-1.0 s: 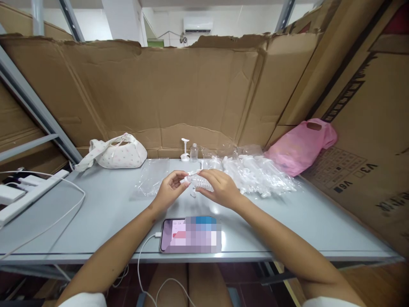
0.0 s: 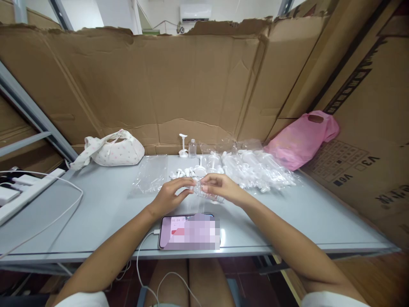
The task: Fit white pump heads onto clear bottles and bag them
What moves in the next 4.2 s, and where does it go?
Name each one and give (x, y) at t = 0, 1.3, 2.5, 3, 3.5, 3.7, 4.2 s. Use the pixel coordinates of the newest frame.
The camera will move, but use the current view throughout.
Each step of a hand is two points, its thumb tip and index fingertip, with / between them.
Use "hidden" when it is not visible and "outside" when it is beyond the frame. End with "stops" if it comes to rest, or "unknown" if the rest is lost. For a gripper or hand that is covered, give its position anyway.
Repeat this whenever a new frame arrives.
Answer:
clear ribbed bottle: (204, 189) (201, 192) (211, 183) (212, 171) (216, 168) (218, 170) (215, 169)
white pump head: (200, 168) (200, 168) (200, 168) (198, 170) (194, 162) (193, 167) (197, 170)
white nozzle cap: (195, 185) (190, 190) hidden (228, 168) (245, 173) (248, 173) (244, 169)
left hand: (192, 191)/(196, 186) (191, 192)/(192, 187) (190, 177)/(195, 167) (199, 171)/(201, 169) (194, 158)/(197, 157) (194, 159)/(190, 166) (202, 180)/(203, 160)
right hand: (201, 189)/(200, 187) (196, 198)/(195, 186) (205, 189)/(204, 179) (216, 176)/(219, 162) (223, 178)/(230, 162) (227, 180)/(231, 163) (225, 178)/(227, 161)

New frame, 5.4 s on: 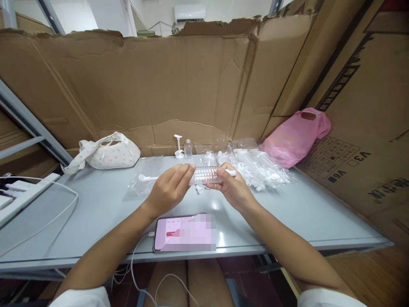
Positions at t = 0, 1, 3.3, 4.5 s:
clear ribbed bottle: (206, 176) (164, 144) (196, 149) (207, 191)
white pump head: (187, 177) (181, 166) (211, 165) (225, 176)
white nozzle cap: (230, 172) (149, 121) (186, 138) (190, 208)
clear plastic bag: hidden hidden (79, 203) (167, 251)
left hand: (191, 180)/(197, 168) (186, 166)/(180, 157) (23, 189)/(81, 176) (194, 195)/(187, 194)
right hand: (217, 168)/(222, 176) (201, 188)/(195, 179) (225, 173)/(215, 162) (235, 161)/(227, 170)

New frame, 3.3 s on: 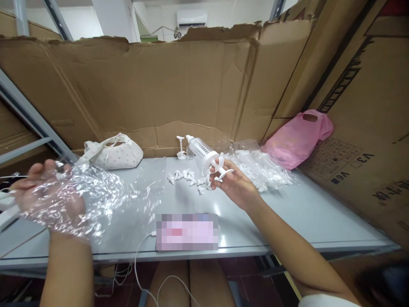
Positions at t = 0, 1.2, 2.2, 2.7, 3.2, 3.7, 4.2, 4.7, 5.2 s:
clear ribbed bottle: (199, 150) (210, 191) (218, 198) (218, 198) (204, 230) (198, 268) (202, 216) (226, 187) (216, 194)
white pump head: (214, 165) (227, 176) (236, 184) (238, 184) (212, 207) (205, 247) (207, 195) (231, 163) (213, 170)
white nozzle cap: (189, 139) (193, 207) (202, 211) (198, 212) (196, 251) (206, 237) (214, 224) (222, 212) (221, 218)
clear plastic bag: (86, 200) (170, 250) (182, 258) (185, 257) (185, 252) (193, 255) (204, 183) (224, 155) (209, 171)
left hand: (36, 186)/(89, 175) (197, 195)/(190, 194) (200, 199)/(192, 197) (202, 203)/(195, 200) (208, 199)/(199, 201) (208, 197)/(196, 202) (199, 136)/(187, 131) (186, 177)/(182, 173) (184, 182)/(185, 179)
right hand: (228, 173)/(218, 163) (237, 162)/(230, 170) (252, 165)/(244, 182) (252, 166)/(243, 181) (215, 189)/(211, 197) (226, 190)/(212, 183) (212, 226)/(192, 189) (232, 179)/(219, 163) (211, 181)/(207, 172)

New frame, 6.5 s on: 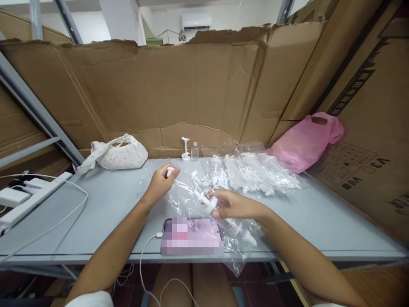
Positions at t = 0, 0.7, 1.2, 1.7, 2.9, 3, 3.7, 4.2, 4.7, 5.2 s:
clear ribbed bottle: (230, 223) (229, 222) (222, 211) (224, 194) (228, 185) (228, 185) (228, 213) (228, 215) (226, 216) (218, 212)
white pump head: (208, 202) (209, 202) (213, 192) (222, 171) (229, 164) (228, 164) (210, 193) (210, 195) (208, 196) (210, 189)
white nozzle cap: (250, 239) (247, 236) (232, 228) (228, 216) (228, 208) (229, 209) (245, 229) (244, 230) (242, 231) (227, 232)
clear plastic bag: (214, 217) (213, 215) (201, 195) (213, 171) (221, 168) (220, 169) (212, 206) (213, 207) (210, 207) (204, 199)
long white nozzle tip: (170, 171) hidden hidden (207, 215) (210, 204) (210, 205) (229, 240) (229, 242) (227, 243) (217, 243)
handful of white nozzle tips: (189, 177) (189, 177) (189, 177) (189, 177) (196, 187) (195, 186) (196, 203) (197, 208) (189, 204) (189, 197)
left hand: (179, 169)/(174, 178) (179, 172)/(182, 169) (160, 161)/(165, 159) unknown
right hand: (212, 216)/(206, 208) (212, 215)/(205, 207) (219, 208)/(208, 194) (222, 180)/(216, 171) (226, 171)/(223, 165) (225, 171)/(221, 166) (210, 202)/(208, 197) (210, 205)/(208, 198) (210, 207)/(206, 198) (212, 201)/(203, 190)

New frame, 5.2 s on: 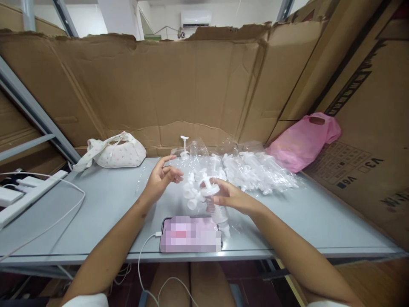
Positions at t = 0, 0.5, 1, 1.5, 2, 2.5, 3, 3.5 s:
clear ribbed bottle: (217, 211) (207, 232) (207, 235) (208, 235) (209, 234) (210, 259) (212, 239) (191, 223)
white pump head: (209, 188) (202, 208) (204, 208) (206, 211) (206, 209) (201, 227) (207, 212) (191, 199)
white nozzle cap: (226, 231) (213, 260) (209, 263) (212, 264) (213, 262) (218, 295) (221, 270) (191, 249)
clear plastic bag: (203, 198) (201, 223) (201, 223) (203, 224) (203, 222) (206, 255) (208, 234) (191, 213)
long white nozzle tip: (217, 241) (192, 267) (188, 263) (191, 264) (192, 263) (194, 297) (199, 276) (171, 254)
handful of white nozzle tips: (191, 196) (197, 243) (196, 242) (198, 240) (199, 241) (200, 269) (202, 250) (179, 233)
left hand: (176, 168)/(174, 157) (184, 176)/(184, 166) (182, 174)/(183, 171) (179, 177)/(186, 177) (185, 178)/(185, 173) (197, 200)/(196, 203) (185, 189)/(187, 192) (174, 171)/(172, 174)
right hand: (211, 200)/(202, 189) (214, 180)/(204, 176) (218, 177)/(214, 172) (223, 178)/(216, 179) (217, 180)/(213, 178) (206, 196)/(198, 190) (210, 188)/(212, 190) (202, 207)/(199, 182)

